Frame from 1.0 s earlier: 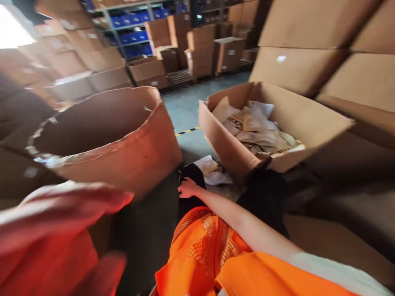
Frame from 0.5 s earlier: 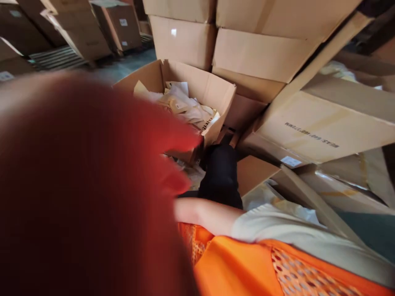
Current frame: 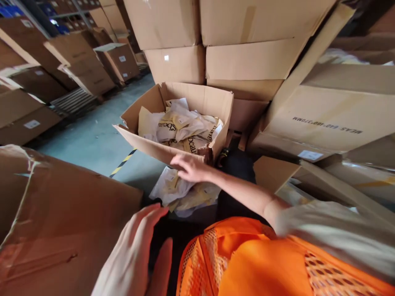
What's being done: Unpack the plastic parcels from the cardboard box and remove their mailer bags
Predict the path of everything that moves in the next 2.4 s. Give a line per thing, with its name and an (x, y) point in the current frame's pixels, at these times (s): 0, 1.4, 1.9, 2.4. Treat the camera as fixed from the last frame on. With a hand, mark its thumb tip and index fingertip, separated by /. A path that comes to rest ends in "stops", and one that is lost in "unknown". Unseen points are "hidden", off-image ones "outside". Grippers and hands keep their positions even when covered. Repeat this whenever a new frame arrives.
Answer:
open cardboard box with torn edges: (179, 127) (170, 135) (172, 137) (175, 136)
bunch of white and yellow plastic parcels: (187, 123) (187, 123) (184, 128) (178, 136)
right hand: (177, 174)/(170, 166) (195, 131)/(205, 126) unknown

